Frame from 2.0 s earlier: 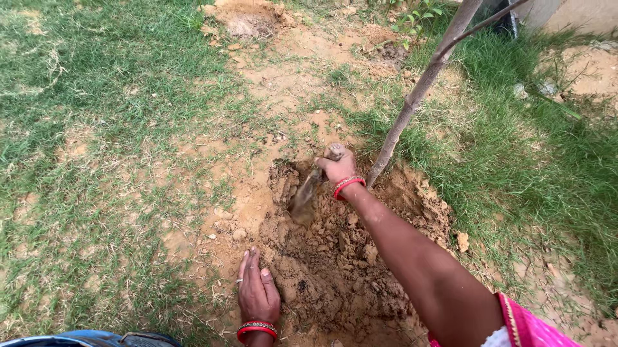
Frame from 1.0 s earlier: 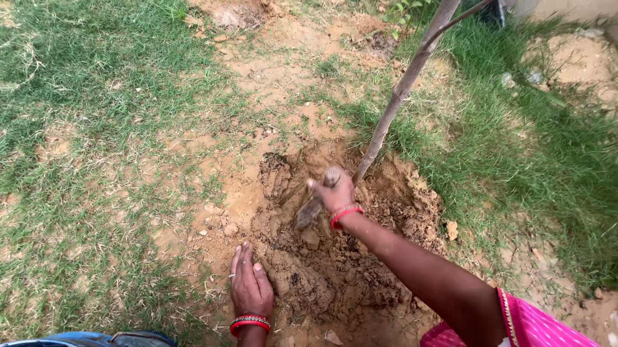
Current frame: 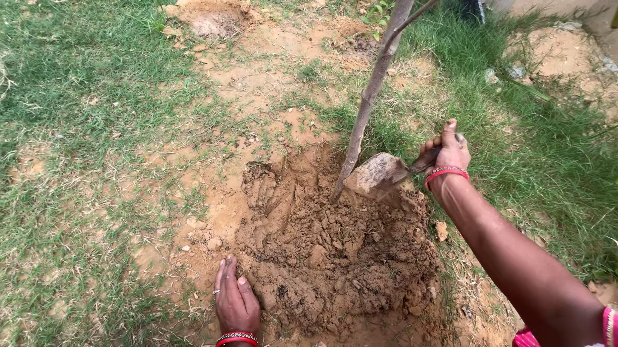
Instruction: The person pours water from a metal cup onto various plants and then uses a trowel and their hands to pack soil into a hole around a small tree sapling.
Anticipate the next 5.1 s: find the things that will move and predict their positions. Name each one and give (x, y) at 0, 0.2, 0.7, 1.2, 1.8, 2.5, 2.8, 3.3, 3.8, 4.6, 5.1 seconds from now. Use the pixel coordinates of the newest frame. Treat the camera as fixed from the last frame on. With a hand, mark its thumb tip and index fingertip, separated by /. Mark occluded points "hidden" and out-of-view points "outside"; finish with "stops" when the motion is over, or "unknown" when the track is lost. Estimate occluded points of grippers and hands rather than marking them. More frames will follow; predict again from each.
wooden-handled metal trowel: (396, 171) (404, 160) (354, 172) (344, 165) (355, 150) (361, 175) (356, 185) (394, 177) (360, 239) (346, 233) (349, 220)
right hand: (456, 120)/(451, 134) (457, 108)/(448, 126) (392, 151)/(391, 157) (387, 136)/(384, 145) (400, 136)/(398, 144) (399, 145)/(401, 151) (391, 154)/(392, 164) (428, 138)/(436, 149) (366, 211)/(373, 211) (374, 194)/(378, 196) (382, 197)/(385, 195)

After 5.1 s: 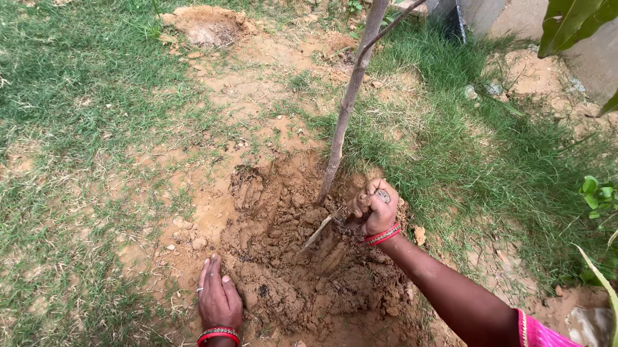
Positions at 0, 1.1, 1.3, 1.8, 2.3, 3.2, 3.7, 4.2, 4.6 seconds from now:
wooden-handled metal trowel: (336, 222) (446, 217) (472, 245) (471, 240) stops
left hand: (223, 277)/(216, 256) (241, 252)/(239, 240) (292, 242)/(294, 239) (310, 226)/(298, 214) (322, 250)/(300, 222) (258, 278)/(273, 255) (226, 268)/(220, 248) (233, 252)/(213, 240) (251, 266)/(225, 251)
right hand: (367, 199)/(369, 197) (426, 193)/(432, 192) (421, 220)/(427, 225) (355, 201)/(349, 200) (327, 209)/(333, 209) (295, 264)/(294, 259) (244, 280)/(243, 252) (243, 246)/(233, 235) (271, 264)/(271, 246)

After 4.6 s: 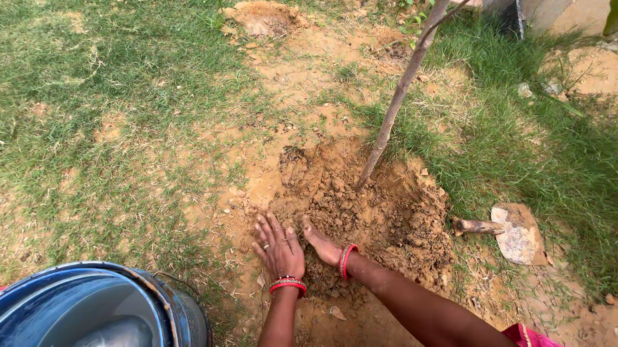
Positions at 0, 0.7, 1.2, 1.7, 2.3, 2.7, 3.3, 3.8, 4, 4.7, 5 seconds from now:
left hand: (288, 227)/(267, 212) (350, 280)/(329, 240) (342, 262)/(320, 230) (262, 209)/(246, 195) (263, 211)/(248, 196) (261, 209)/(249, 193) (261, 213)/(249, 198) (287, 197)/(281, 183) (337, 205)/(330, 198) (341, 219)/(330, 212) (345, 216)/(340, 224)
right hand: (306, 229)/(305, 217) (339, 277)/(331, 252) (349, 222)/(340, 208) (336, 180)/(345, 174) (317, 182)/(317, 193) (298, 148)/(317, 144) (281, 183)/(294, 171) (327, 197)/(325, 186) (339, 220)/(333, 212) (368, 202)/(372, 200) (358, 212)/(359, 207)

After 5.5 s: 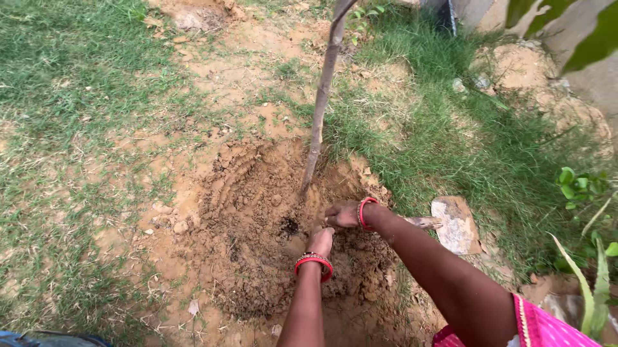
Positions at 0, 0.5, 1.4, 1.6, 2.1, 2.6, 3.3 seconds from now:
left hand: (331, 229)/(329, 230) (387, 250)/(370, 212) (346, 278)/(330, 254) (347, 304)/(325, 263) (306, 324)/(292, 282) (301, 326)/(285, 275) (281, 242)/(270, 217)
right hand: (327, 220)/(326, 217) (374, 215)/(365, 194) (372, 254)/(391, 238) (359, 266)/(380, 247) (308, 324)/(301, 288) (312, 294)/(298, 269) (319, 226)/(314, 208)

